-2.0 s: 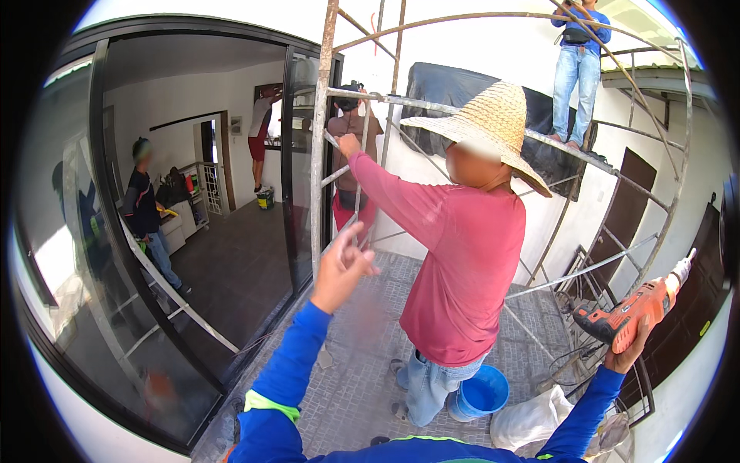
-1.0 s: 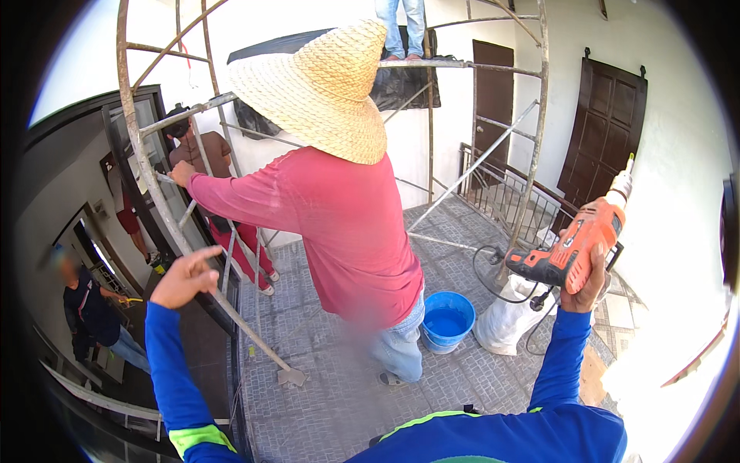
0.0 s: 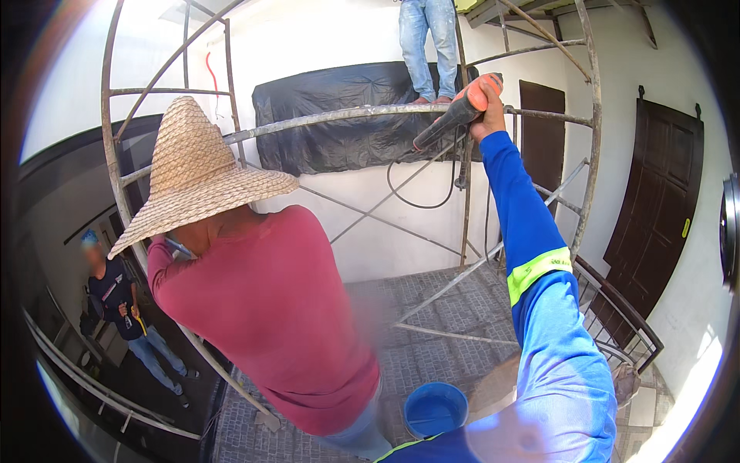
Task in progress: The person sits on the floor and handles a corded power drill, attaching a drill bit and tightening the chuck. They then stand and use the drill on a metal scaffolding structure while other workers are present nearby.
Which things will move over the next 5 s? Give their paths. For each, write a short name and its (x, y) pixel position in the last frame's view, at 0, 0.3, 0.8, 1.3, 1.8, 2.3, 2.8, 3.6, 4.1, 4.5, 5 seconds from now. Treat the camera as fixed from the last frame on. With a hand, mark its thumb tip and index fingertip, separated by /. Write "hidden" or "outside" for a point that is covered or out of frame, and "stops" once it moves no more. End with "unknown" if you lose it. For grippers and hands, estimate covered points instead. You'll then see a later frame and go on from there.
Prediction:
orange and black corded power drill: (474, 98) (461, 90) (467, 83) (468, 79) (469, 72) (408, 40) (436, 53) (451, 69) (462, 81) (405, 72) (362, 72)
left hand: (312, 322)/(309, 314) (283, 142)/(275, 134) (276, 131)/(266, 124) (274, 143)/(263, 135) (291, 152)/(279, 138) (325, 360)/(313, 346) (346, 415)/(337, 409) unknown
right hand: (485, 80)/(475, 83) (478, 76)/(469, 78) (475, 70)/(470, 71) (482, 63)/(475, 64) (473, 59)/(470, 58) (430, 22)/(426, 16) (449, 35)/(450, 33) unknown

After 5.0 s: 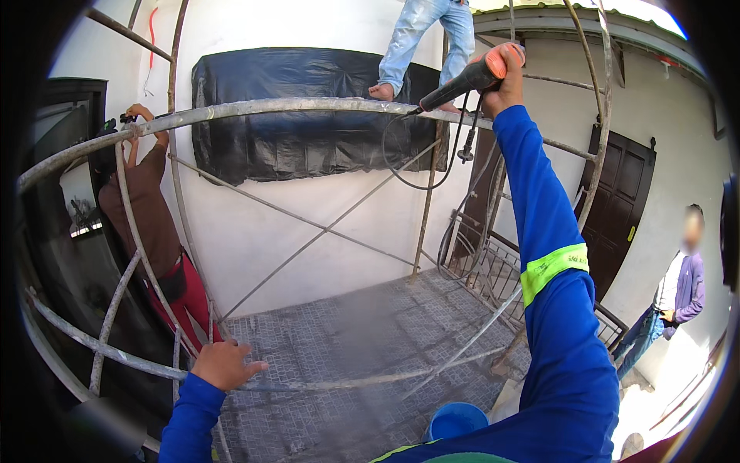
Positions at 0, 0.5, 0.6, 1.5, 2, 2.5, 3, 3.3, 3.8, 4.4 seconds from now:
orange and black corded power drill: (489, 68) (442, 52) (438, 51) hidden hidden hidden hidden hidden hidden hidden
left hand: (265, 366)/(244, 352) (262, 368)/(245, 348) (262, 369)/(245, 349) (253, 365)/(237, 343) (244, 366)/(232, 340) (236, 369)/(231, 334) (257, 372)/(261, 335) outside unknown
right hand: (504, 48)/(493, 50) (460, 35)/(457, 36) (454, 34)/(456, 37) (428, 37)/(428, 31) unknown

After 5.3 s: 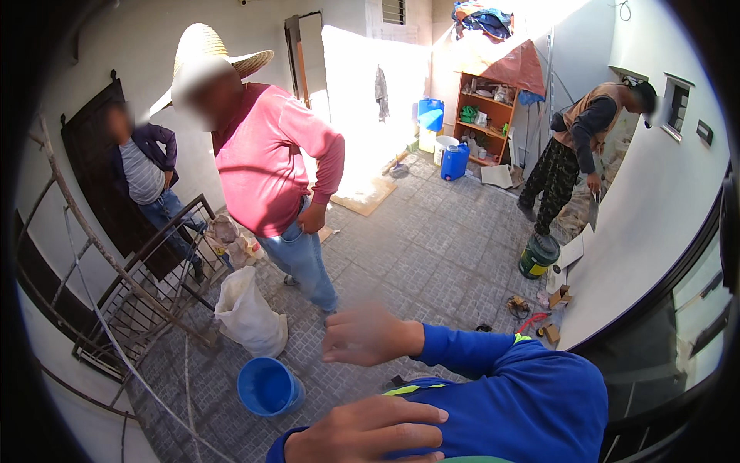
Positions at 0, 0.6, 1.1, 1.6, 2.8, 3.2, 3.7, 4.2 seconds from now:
right hand: (329, 359)/(334, 351) (439, 184)/(434, 164) unknown

